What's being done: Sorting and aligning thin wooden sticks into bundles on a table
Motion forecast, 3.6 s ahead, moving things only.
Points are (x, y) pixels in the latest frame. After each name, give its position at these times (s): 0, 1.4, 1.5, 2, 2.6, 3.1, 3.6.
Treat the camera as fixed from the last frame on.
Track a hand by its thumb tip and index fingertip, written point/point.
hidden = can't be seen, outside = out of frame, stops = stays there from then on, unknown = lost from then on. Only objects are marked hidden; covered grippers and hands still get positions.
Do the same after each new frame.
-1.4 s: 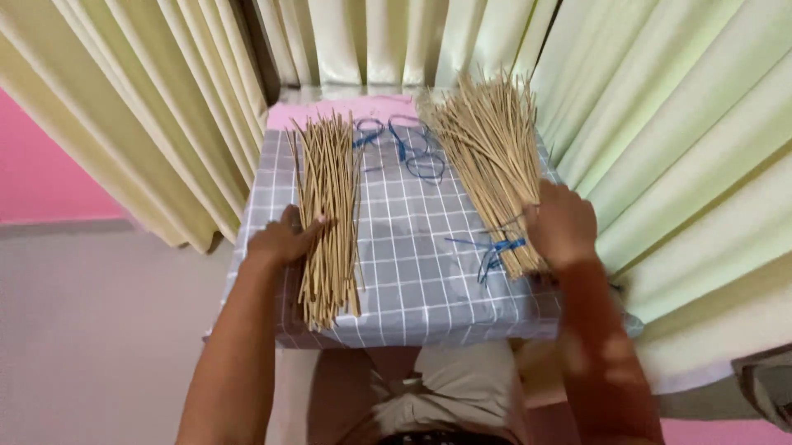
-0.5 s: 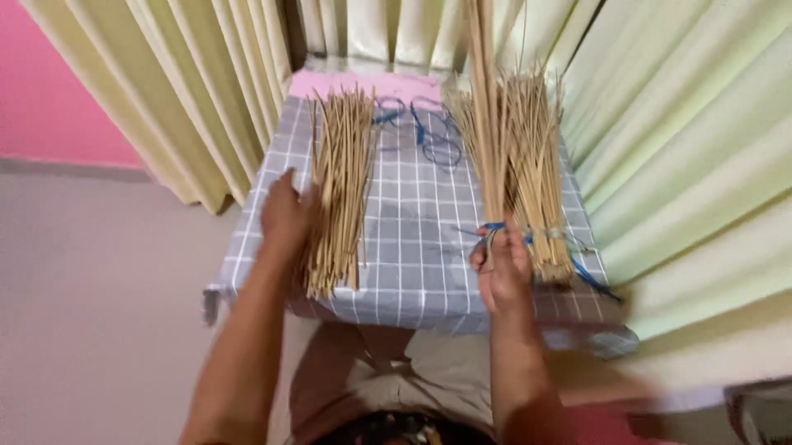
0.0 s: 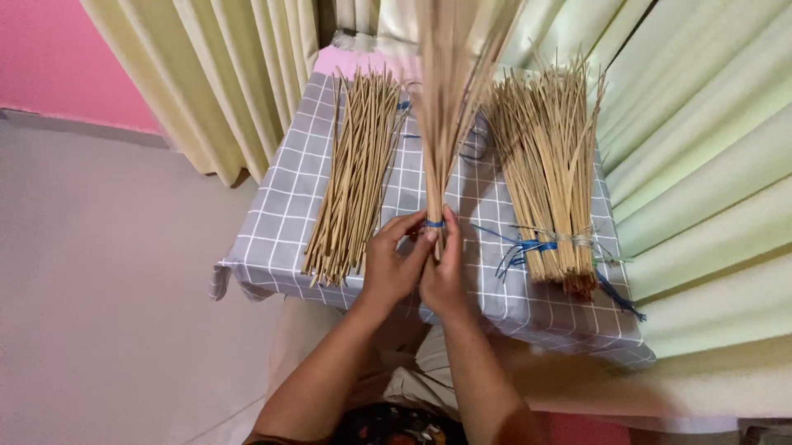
bundle of thin wooden sticks: (441, 124) (441, 149) (441, 145) (437, 141) (432, 153) (465, 149) (301, 172)
blue plastic string: (434, 224) (441, 259) (444, 256) (452, 250) (462, 257) (477, 249) (427, 281)
left hand: (433, 238)/(428, 215) (435, 263)/(432, 269) (440, 269)/(430, 274) (460, 293)/(444, 280) (441, 304)/(454, 258) (357, 336)/(400, 344) (370, 200)/(372, 239)
right hand: (427, 234)/(448, 204) (433, 281)/(472, 250) (436, 278)/(475, 246) (449, 292)/(481, 234) (450, 284)/(477, 245) (471, 270)/(503, 239) (428, 316)/(419, 270)

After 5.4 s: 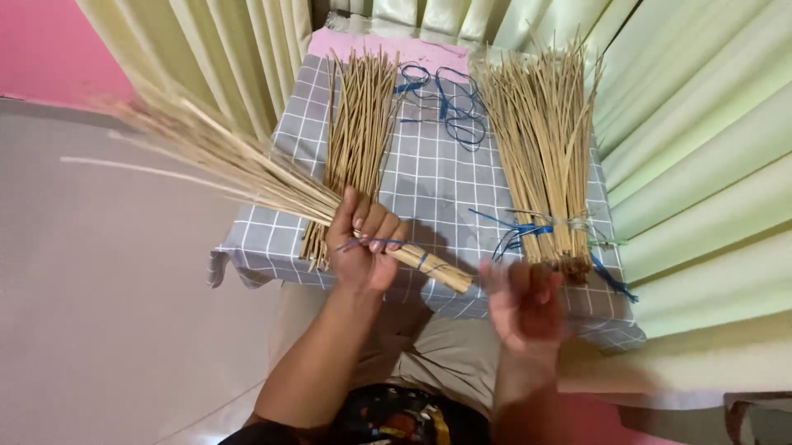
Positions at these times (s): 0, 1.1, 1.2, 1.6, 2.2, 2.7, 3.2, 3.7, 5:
bundle of thin wooden sticks: (285, 189) (184, 196) (182, 189) (188, 176) (228, 119) (456, 141) (480, 137) (509, 141) (480, 131)
blue plastic string: (408, 253) outside outside (458, 44) (559, 106) stops
left hand: (341, 187)/(346, 226) (285, 199)/(295, 231) (288, 198)/(296, 226) (287, 187)/(294, 214) (339, 177)/(336, 212) (455, 231)/(449, 229) (446, 238)/(451, 222) (372, 215)/(362, 206) (415, 238)/(413, 229)
right hand: (537, 273)/(524, 272) outside outside (472, 61)/(471, 50) (422, 155)/(411, 158) (442, 242)/(434, 243) (455, 225)/(454, 231) (467, 222)/(465, 232) (450, 224)/(450, 227)

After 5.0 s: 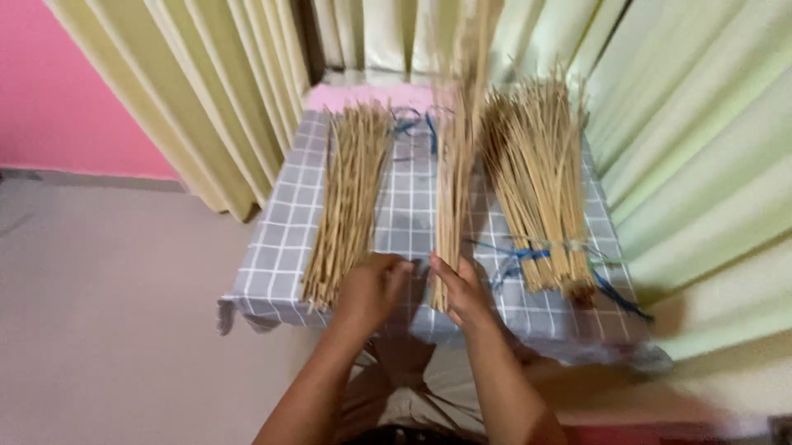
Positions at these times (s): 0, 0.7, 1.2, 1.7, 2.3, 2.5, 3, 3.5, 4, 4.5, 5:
bundle of thin wooden sticks: (455, 167) (471, 176) (489, 176) (478, 174) (475, 170) (480, 171) (460, 183) (462, 179) (477, 167) (468, 177) (476, 173)
thin wooden stick: hidden (438, 201) (372, 158) hidden hidden hidden hidden hidden hidden hidden hidden
left hand: (397, 274)/(396, 265) (416, 283)/(419, 284) (357, 255)/(356, 256) (341, 249)/(336, 250) (391, 283)/(396, 277) (346, 250)/(349, 249) (432, 295)/(430, 281) (405, 286)/(406, 273) (348, 262)/(339, 255) (418, 303)/(420, 286) (346, 264)/(345, 251)

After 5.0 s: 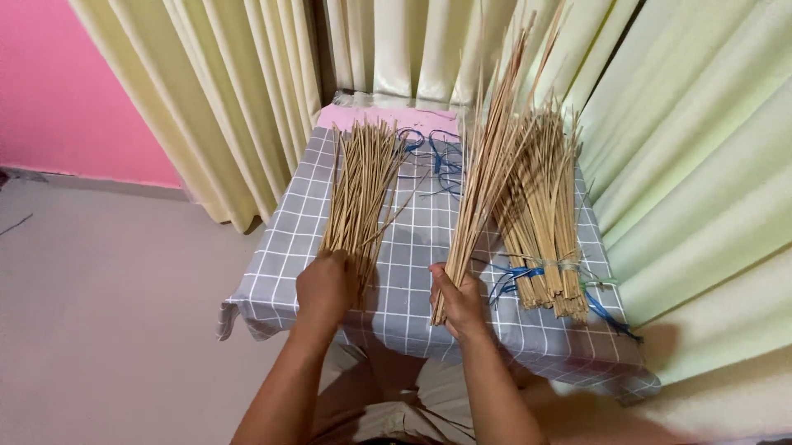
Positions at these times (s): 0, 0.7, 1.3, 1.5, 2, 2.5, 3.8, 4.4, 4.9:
bundle of thin wooden sticks: (476, 192) (480, 196) (468, 193) (461, 200) (472, 197) (469, 198) (472, 199) (457, 193) (472, 195)
left hand: (350, 272)/(350, 260) (350, 262)/(345, 277) (421, 311)/(425, 307) (409, 302)/(414, 300) (315, 256)/(311, 257) (333, 230)/(298, 239) (337, 252)/(336, 252) (417, 310)/(419, 302) (313, 253)/(312, 257)
right hand: (437, 268)/(434, 270) (433, 268)/(433, 268) (429, 269)/(426, 272) (429, 270)/(425, 271) (432, 269)/(431, 275) (430, 271)/(430, 276) (432, 273)/(428, 265) (424, 279)/(422, 271) (435, 272)/(430, 268)

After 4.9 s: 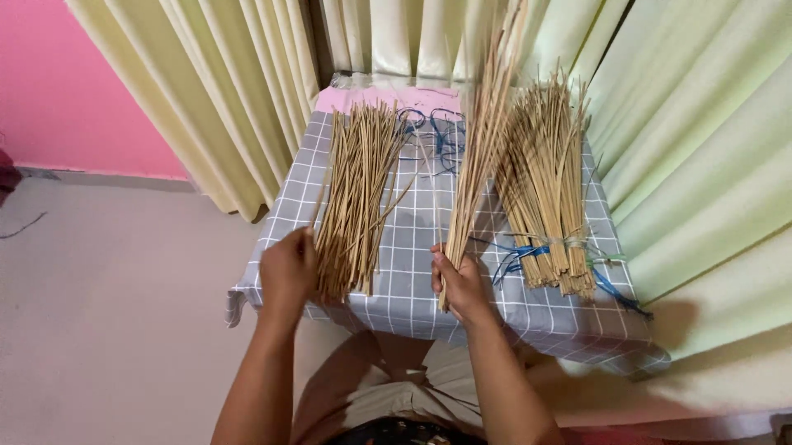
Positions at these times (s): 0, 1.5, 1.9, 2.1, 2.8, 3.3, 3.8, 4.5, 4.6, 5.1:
bundle of thin wooden sticks: (474, 173) (483, 180) (470, 184) (472, 185) (467, 191) (476, 191) (469, 184) (481, 187) stops
thin wooden stick: hidden hidden hidden hidden (416, 183) (319, 201) hidden hidden hidden hidden
left hand: (313, 237)/(312, 241) (308, 239)/(306, 243) (411, 281)/(409, 272) (425, 293)/(426, 278) (390, 267)/(396, 264) (313, 253)/(309, 255) (337, 226)/(321, 222) (392, 279)/(396, 274) (354, 250)/(354, 248) (320, 254)/(319, 247)

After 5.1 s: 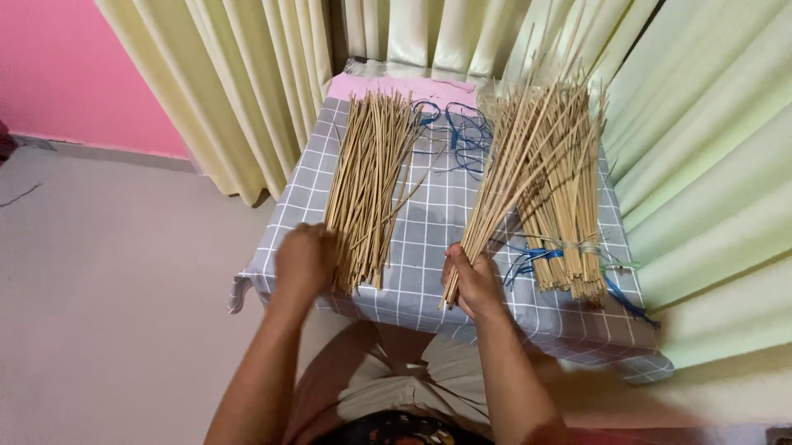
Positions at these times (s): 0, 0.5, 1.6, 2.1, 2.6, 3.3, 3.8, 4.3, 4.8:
bundle of thin wooden sticks: (507, 185) (505, 189) (488, 186) (488, 192) (504, 189) (487, 193) (500, 190) (489, 186) (489, 197)
left hand: (334, 248)/(332, 241) (428, 281)/(434, 277) (444, 298)/(448, 294) (422, 286)/(423, 291) (313, 237)/(311, 238) (399, 272)/(403, 274) (330, 248)/(328, 245) (429, 294)/(434, 292) (306, 223)/(304, 221)

